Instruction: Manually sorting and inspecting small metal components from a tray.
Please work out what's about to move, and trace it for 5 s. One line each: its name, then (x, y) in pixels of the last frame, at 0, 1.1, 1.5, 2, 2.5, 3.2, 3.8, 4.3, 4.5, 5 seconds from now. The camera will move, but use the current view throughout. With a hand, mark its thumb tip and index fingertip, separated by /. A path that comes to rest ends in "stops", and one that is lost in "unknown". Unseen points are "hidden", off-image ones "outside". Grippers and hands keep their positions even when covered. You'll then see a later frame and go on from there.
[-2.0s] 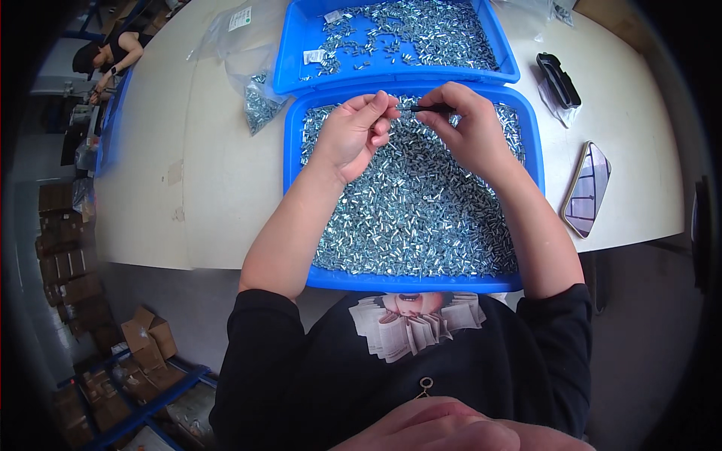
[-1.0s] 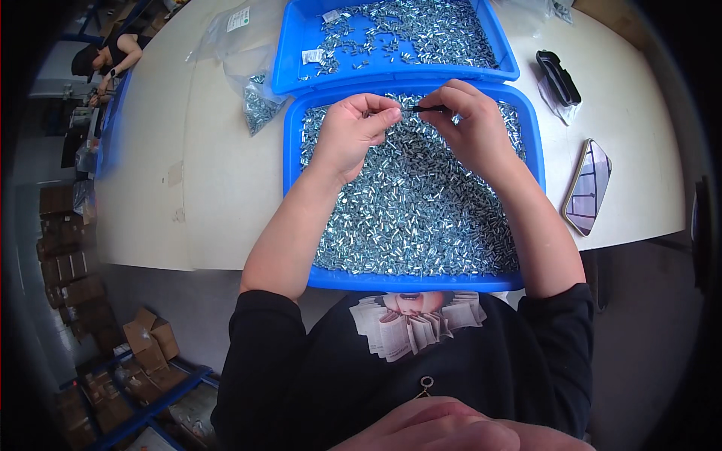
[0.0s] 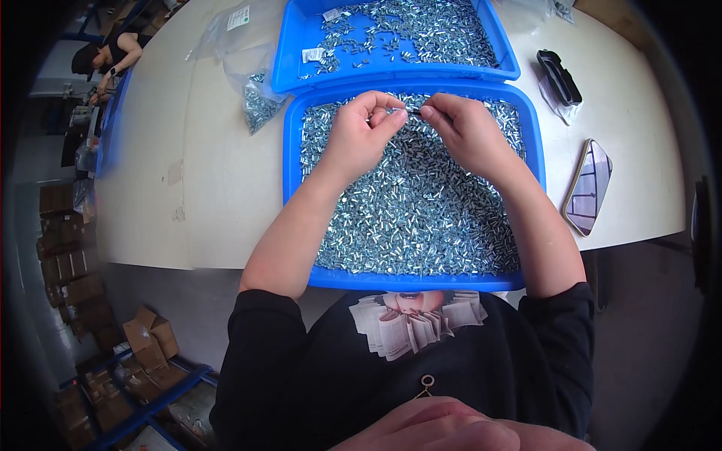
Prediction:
black thread gauge tool: (420, 112) (432, 117) (422, 114) (432, 114) (435, 113) (435, 113) (439, 118) (429, 95) (427, 98) (426, 101)
left hand: (401, 107)/(401, 121) (407, 119)/(401, 122) (400, 106)/(402, 116) (399, 110)/(401, 122) (407, 115)/(403, 116) (404, 116)/(400, 115) (406, 119)/(400, 118) (388, 95)/(397, 111) (392, 99)/(398, 109) (397, 108)/(395, 105)
right hand: (424, 113)/(432, 115) (422, 118)/(426, 111) (425, 116)/(430, 115) (425, 121)/(426, 112) (430, 121)/(430, 110) (425, 124)/(426, 112) (431, 121)/(434, 112) (433, 100)/(435, 91) (429, 100)/(430, 95) (429, 94)/(434, 105)

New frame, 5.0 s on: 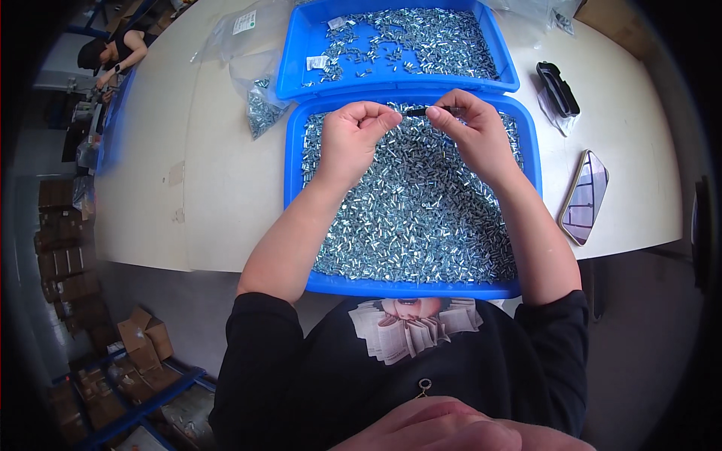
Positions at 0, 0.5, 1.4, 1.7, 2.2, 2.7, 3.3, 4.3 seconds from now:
black thread gauge tool: (425, 112) (426, 118) (423, 110) (424, 108) (422, 125) (421, 130) (421, 130) (418, 118)
small silver metal component: (400, 114) (405, 120) (397, 111) (399, 108) (398, 131) (399, 135) (398, 136) (400, 118)
left hand: (397, 118)/(395, 114) (401, 122)/(397, 121) (379, 105)/(394, 114) (382, 105)/(395, 107) (399, 140)/(390, 130) (400, 145)/(393, 135) (400, 147)/(391, 138) (393, 116)/(395, 125)
right hand: (429, 105)/(433, 116) (433, 101)/(443, 137) (427, 109)/(431, 113) (428, 110)/(433, 112) (421, 130)/(432, 125) (423, 136)/(430, 128) (418, 133)/(428, 132) (425, 123)/(430, 128)

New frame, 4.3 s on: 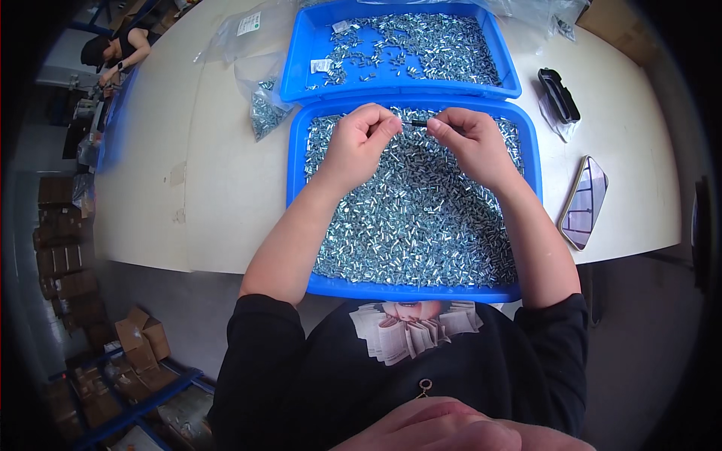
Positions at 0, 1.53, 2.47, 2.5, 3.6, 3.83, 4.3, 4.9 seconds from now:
black thread gauge tool: (422, 123) (427, 115) (427, 119) (426, 119) (424, 129) (425, 134) (423, 133) (436, 132)
small silver metal component: (404, 123) (401, 119) (407, 118) (405, 118) (416, 129) stops
left hand: (398, 120)/(399, 130) (394, 112)/(404, 131) (405, 123)/(403, 117) (406, 121)/(403, 116) (413, 132)/(408, 129) (415, 135)/(410, 132) stops
right hand: (429, 129)/(433, 133) (434, 120)/(432, 110) (435, 116)/(437, 128) (433, 120)/(437, 130) (427, 135)/(427, 126) (428, 134)/(432, 128) stops

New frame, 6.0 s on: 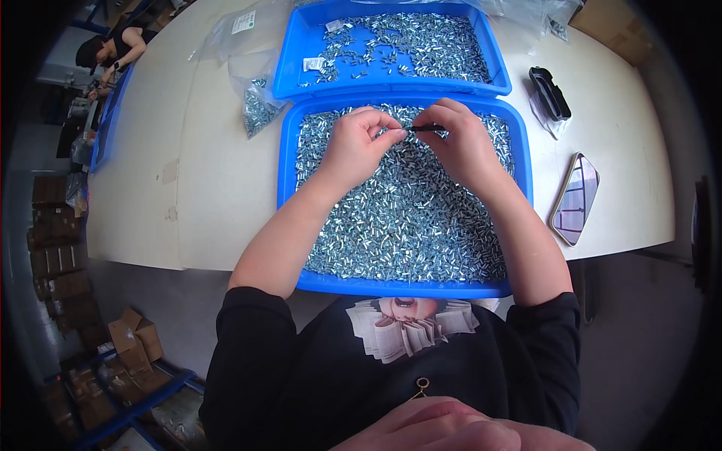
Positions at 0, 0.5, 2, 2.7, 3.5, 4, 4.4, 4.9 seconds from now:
black thread gauge tool: (426, 129) (427, 133) (416, 122) (422, 119) (422, 114) (424, 112) (418, 123) (421, 130)
left hand: (401, 135)/(395, 131) (404, 125)/(404, 146) (402, 138)/(394, 132) (402, 133)/(397, 130) (375, 103)/(394, 130) (393, 117)/(395, 120) (402, 142)/(381, 136) (407, 143)/(395, 139)
right hand: (423, 134)/(420, 119) (432, 130)/(432, 126) (422, 116)/(428, 126) (421, 125)/(422, 118) (423, 116)/(425, 109) (427, 113)/(427, 106) (417, 128)/(418, 118) (423, 132)/(432, 128)

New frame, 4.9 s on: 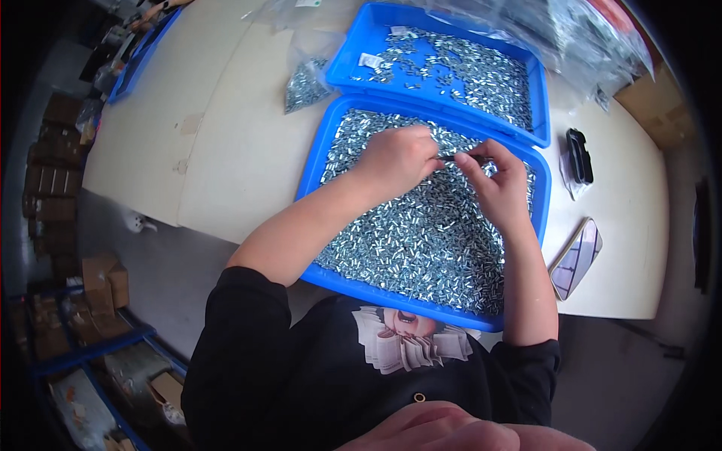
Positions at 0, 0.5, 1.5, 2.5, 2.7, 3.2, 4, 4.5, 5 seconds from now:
black thread gauge tool: (457, 158) (467, 154) (488, 129) (467, 151) (462, 150) (468, 149) (473, 138) (460, 146) (459, 144)
small silver metal component: (439, 158) hidden hidden (454, 147) (449, 146) (454, 147) (448, 136) (441, 143) (438, 138)
left hand: (438, 167)/(428, 159) (448, 169)/(439, 156) (471, 135)/(457, 133) (451, 149)/(443, 150) (445, 145)/(437, 146) (449, 149)/(441, 153) (440, 131)/(441, 144) (440, 152)/(440, 140) (434, 146)/(437, 138)
right hand: (458, 161)/(467, 159) (477, 147)/(477, 157) (500, 136)/(488, 131) (469, 155)/(469, 156) (466, 154)/(464, 150) (465, 154)/(465, 145) (481, 138)/(480, 135) (472, 138)/(472, 150) (482, 131)/(466, 148)

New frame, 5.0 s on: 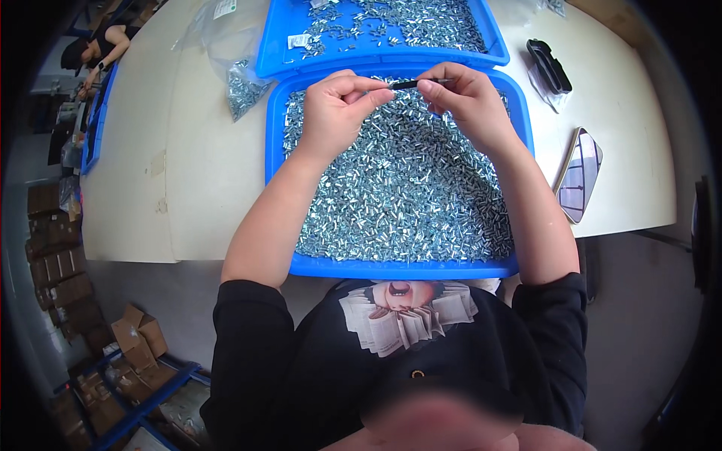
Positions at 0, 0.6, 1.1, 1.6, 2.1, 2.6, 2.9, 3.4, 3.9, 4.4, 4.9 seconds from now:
black thread gauge tool: (410, 85) (375, 84) (360, 67) (345, 53) (352, 48) (344, 46) (349, 54) (353, 77) (349, 90) (376, 97) (398, 82)
left hand: (387, 97)/(387, 87) (347, 77)/(343, 93) (339, 65)/(348, 69) (330, 67)/(330, 70) (334, 56)/(336, 62) (326, 54)/(329, 62) (328, 60)/(327, 73) (336, 69)/(335, 93) (328, 70)/(339, 85) (358, 81)/(362, 89) (385, 92)/(383, 82)
right hand: (429, 62)/(421, 87) (387, 97)/(392, 90) (366, 82)/(366, 76) (653, 200)/(649, 160) (487, 377)/(472, 379) (511, 370)/(500, 364) (585, 345)/(579, 341) (578, 265)/(570, 266) (569, 221)/(565, 222) (451, 124)/(463, 78) (399, 90)/(400, 82)

